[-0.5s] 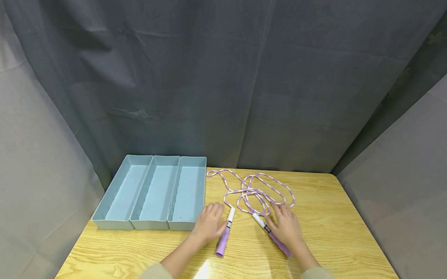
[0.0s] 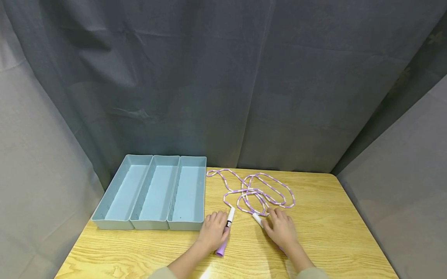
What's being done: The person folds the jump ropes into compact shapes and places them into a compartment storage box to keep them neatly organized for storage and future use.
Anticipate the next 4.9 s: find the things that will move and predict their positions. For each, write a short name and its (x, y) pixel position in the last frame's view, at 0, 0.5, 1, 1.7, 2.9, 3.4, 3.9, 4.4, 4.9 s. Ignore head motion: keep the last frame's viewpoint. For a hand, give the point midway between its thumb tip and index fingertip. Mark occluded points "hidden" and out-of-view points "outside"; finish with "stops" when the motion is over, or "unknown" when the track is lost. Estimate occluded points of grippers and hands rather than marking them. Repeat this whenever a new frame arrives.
left hand: (235, 219) (235, 224) (236, 226) (236, 228) (234, 226) (235, 223) (235, 221) (239, 220) (240, 220)
right hand: (270, 214) (268, 218) (265, 220) (265, 219) (263, 217) (260, 213) (258, 211) (255, 211) (252, 212)

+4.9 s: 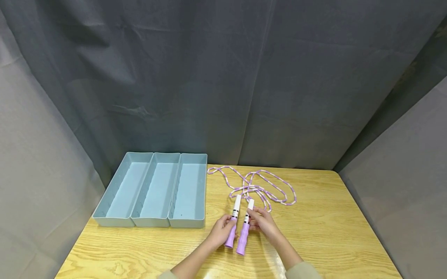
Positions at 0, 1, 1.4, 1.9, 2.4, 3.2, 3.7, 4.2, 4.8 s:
purple and white jump rope: (250, 192) (249, 198) (249, 199) (250, 203) stops
left hand: (242, 217) (246, 220) (248, 223) (249, 226) (251, 232) (249, 234) (246, 235) stops
right hand: (253, 209) (252, 208) (251, 206) (252, 200) (251, 199) (251, 199) (252, 199) (254, 198) (258, 205)

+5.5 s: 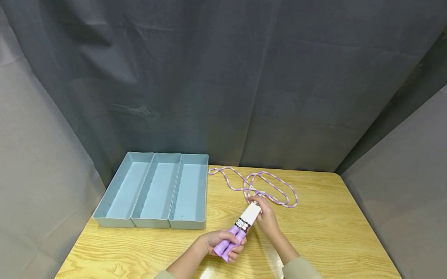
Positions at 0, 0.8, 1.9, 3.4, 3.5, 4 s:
purple and white jump rope: (253, 207) (251, 205) (236, 191) (234, 188) stops
left hand: (245, 241) (244, 237) (237, 217) (225, 204) (225, 204) (221, 200)
right hand: (256, 201) (259, 202) (258, 208) (259, 215) stops

